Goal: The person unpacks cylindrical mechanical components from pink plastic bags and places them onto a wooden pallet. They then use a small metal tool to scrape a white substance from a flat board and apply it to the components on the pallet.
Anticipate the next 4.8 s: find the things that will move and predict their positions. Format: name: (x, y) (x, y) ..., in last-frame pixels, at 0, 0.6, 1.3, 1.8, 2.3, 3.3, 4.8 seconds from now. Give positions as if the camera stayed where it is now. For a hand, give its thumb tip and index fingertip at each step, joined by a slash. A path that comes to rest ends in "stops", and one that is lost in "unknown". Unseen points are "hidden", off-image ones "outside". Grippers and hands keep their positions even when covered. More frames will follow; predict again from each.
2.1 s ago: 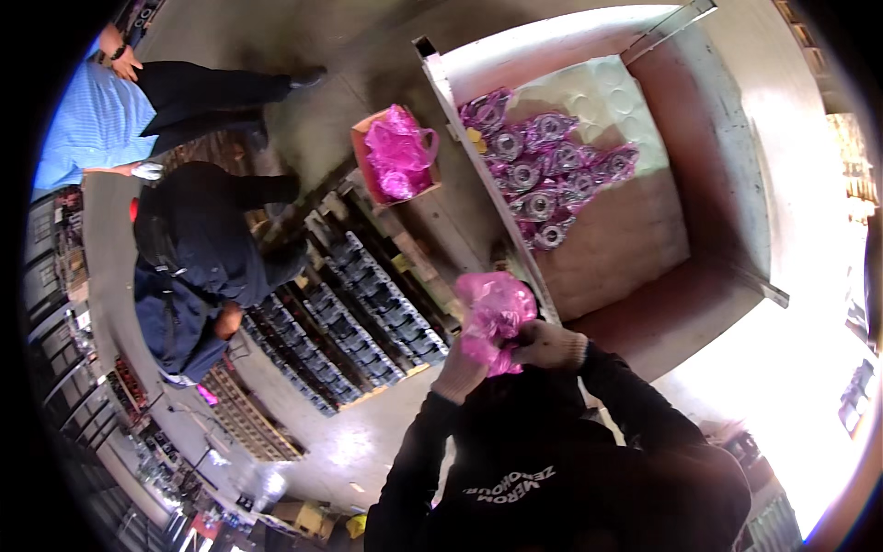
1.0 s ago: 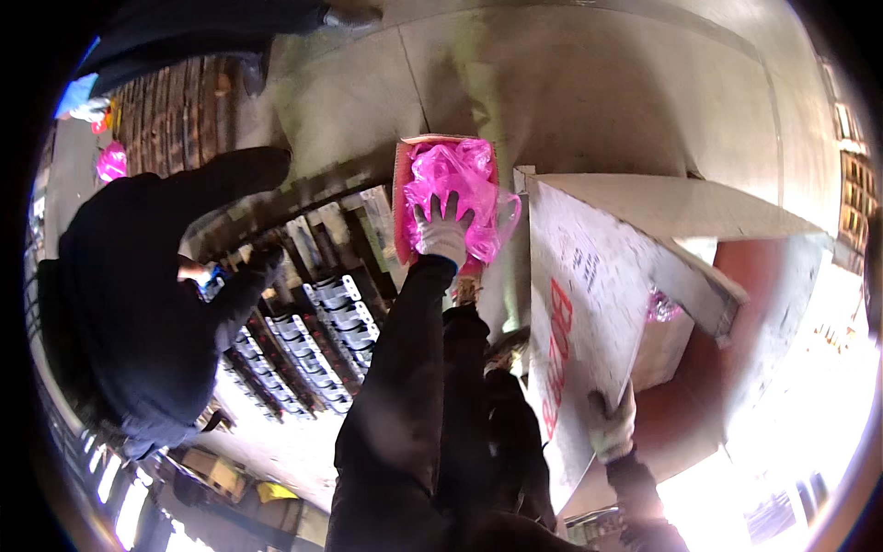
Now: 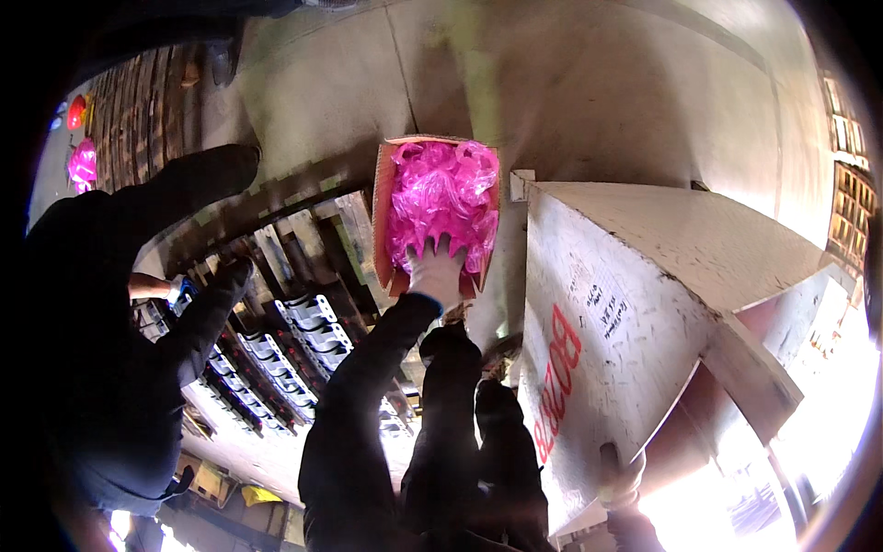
black cylindrical metal component: (570, 373) (570, 373) (570, 373) (570, 373) (554, 370) outside outside
pink plastic bag: (570, 376) (570, 376) (570, 376) (570, 376) (552, 369) outside outside
left hand: (459, 290)/(461, 247) (478, 239)/(473, 217) (637, 467)/(650, 459) (625, 426)/(627, 429) (619, 426)/(624, 427) outside/(585, 516) outside
right hand: (609, 450)/(619, 429) (604, 449)/(610, 432) (618, 424)/(605, 404) (563, 358)/(561, 344) (561, 344)/(557, 335) (609, 540)/(635, 512) outside

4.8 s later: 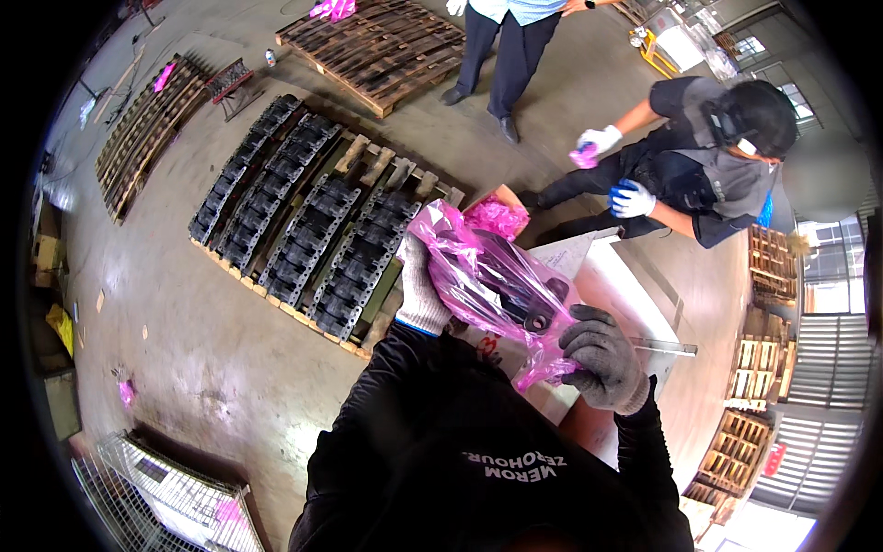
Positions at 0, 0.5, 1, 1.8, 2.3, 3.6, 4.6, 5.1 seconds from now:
black cylindrical metal component: (504, 280) (504, 289) (487, 297) (509, 281) (509, 295) (570, 295) (549, 293) (546, 256)
pink plastic bag: (480, 276) (479, 265) (463, 248) (481, 246) (511, 250) (534, 209) (572, 349) (560, 336)
left hand: (406, 234)/(437, 218) (403, 231)/(456, 215) (401, 229)/(470, 219) (445, 207)/(480, 199) (448, 198)/(455, 198) (457, 204)/(472, 196) (488, 360)/(514, 339) (468, 326)/(485, 314)
right hand: (556, 381)/(572, 363) (535, 332)/(535, 320) (520, 282)/(527, 266) (528, 325)/(483, 316) (512, 355)/(490, 330) (518, 369)/(506, 343) (604, 269)/(591, 257) (534, 286)/(528, 242)

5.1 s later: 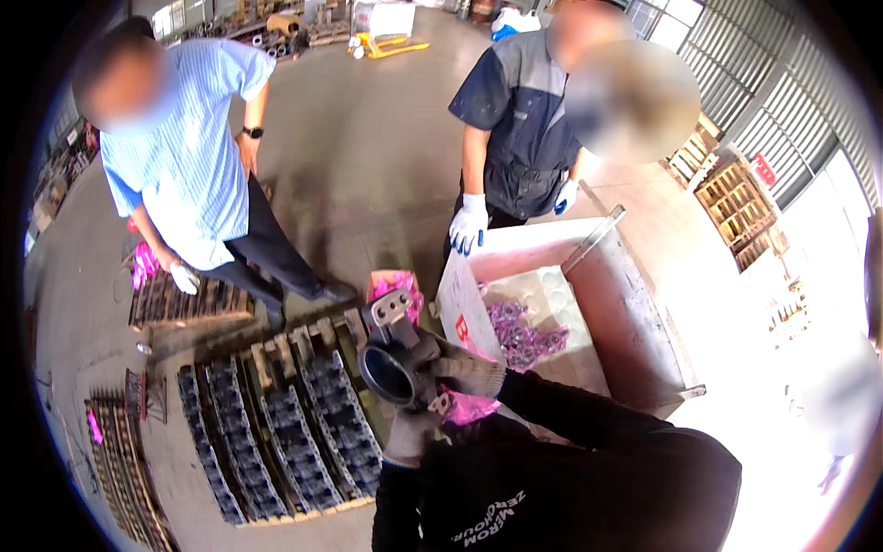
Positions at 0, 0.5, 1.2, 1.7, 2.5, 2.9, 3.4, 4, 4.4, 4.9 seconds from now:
black cylindrical metal component: (400, 364) (356, 366) (349, 344) (343, 326) (315, 340) (313, 346) stops
pink plastic bag: (466, 404) (427, 384) (396, 360) (393, 439) (425, 417) (424, 413) (416, 407) stops
left hand: (438, 417)/(440, 398) (408, 418)/(405, 398) (403, 355)/(391, 370) (409, 442)/(408, 461) (436, 412)/(433, 418) (431, 412)/(430, 417) (422, 414)/(422, 418) stops
right hand: (431, 368)/(402, 335) (382, 383)/(361, 337) (369, 339)/(359, 334) (354, 327)/(352, 318) (325, 341)/(313, 322) (326, 349)/(312, 332) (341, 344)/(323, 325) stops

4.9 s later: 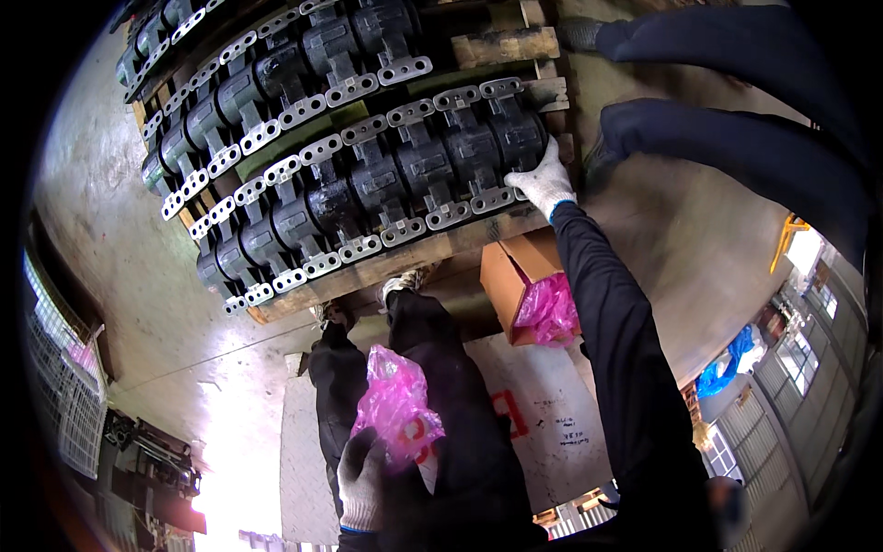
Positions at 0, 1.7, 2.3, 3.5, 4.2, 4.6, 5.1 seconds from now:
pink plastic bag: (396, 407) (392, 541) (462, 414) (527, 262) hidden hidden hidden
left hand: (379, 449)/(372, 433) (389, 549)/(395, 521) (460, 421)/(463, 392) (507, 289)/(519, 264) (514, 523)/(527, 521) (503, 493)/(507, 492) (501, 505)/(506, 495)
right hand: (513, 180)/(553, 135) outside/(373, 547) (449, 503)/(475, 492) (416, 508)/(416, 497) (459, 505)/(457, 485) (397, 430)/(401, 424) (454, 428)/(464, 420)

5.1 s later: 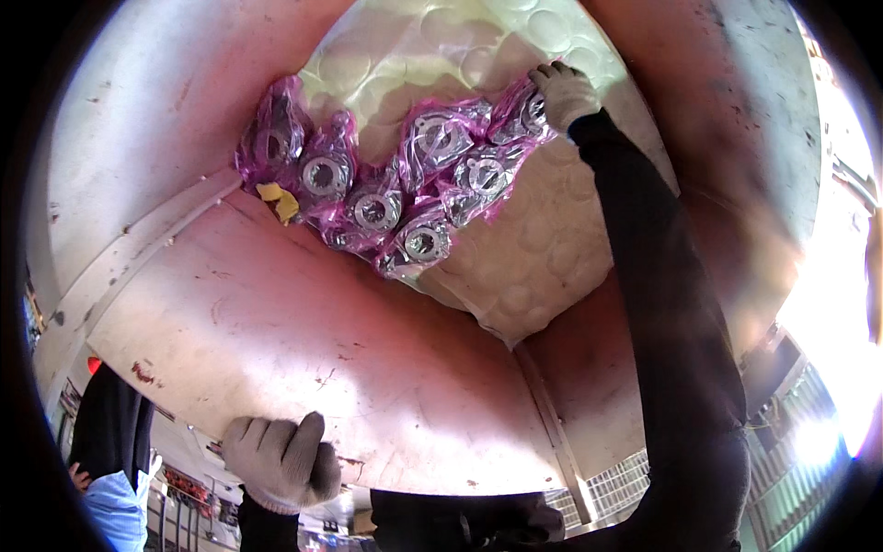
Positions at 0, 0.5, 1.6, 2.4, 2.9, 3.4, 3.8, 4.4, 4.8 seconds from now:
black cylindrical metal component: (527, 113) (537, 116) (538, 383) outside outside outside outside outside outside
pink plastic bag: (520, 109) (530, 116) (530, 379) outside outside outside outside outside outside
left hand: (322, 446)/(310, 422) (318, 460)/(308, 434) (339, 417)/(317, 407) outside outside outside outside outside outside
right hand: (551, 94)/(533, 71) (558, 91)/(541, 78) (562, 435)/(552, 390) outside outside outside outside outside outside

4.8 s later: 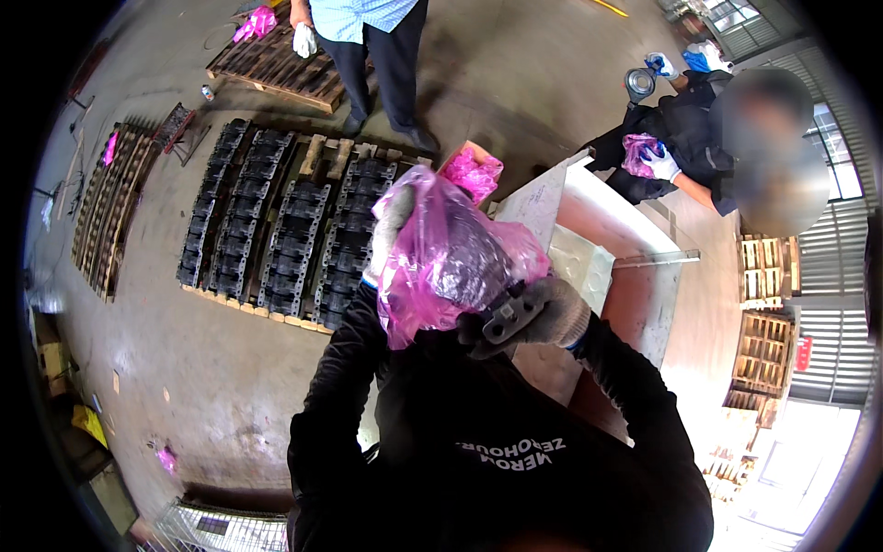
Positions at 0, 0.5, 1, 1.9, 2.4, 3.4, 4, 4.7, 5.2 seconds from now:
black cylindrical metal component: (472, 269) (488, 274) (487, 277) (484, 294) (485, 288) (477, 233) (467, 229) (455, 196) (441, 179)
pink plastic bag: (444, 255) (477, 254) (469, 209) (417, 126) (424, 173) (525, 307) (507, 307) (482, 252) (362, 262)
left hand: (404, 192)/(431, 186) (422, 277)/(430, 226) (428, 163)/(443, 153) (357, 123)/(361, 106) (414, 281)/(432, 227) (479, 321)/(481, 314) (478, 311)/(485, 292) (482, 255)/(468, 231) (359, 294)/(345, 310)
right hand: (533, 289)/(479, 293) (497, 319)/(481, 300) (497, 341)/(481, 326) (504, 348)/(477, 340) (503, 346)/(493, 298) (550, 233)/(541, 199) (484, 276)/(513, 214) (473, 214)/(467, 184) (455, 184)/(449, 179)

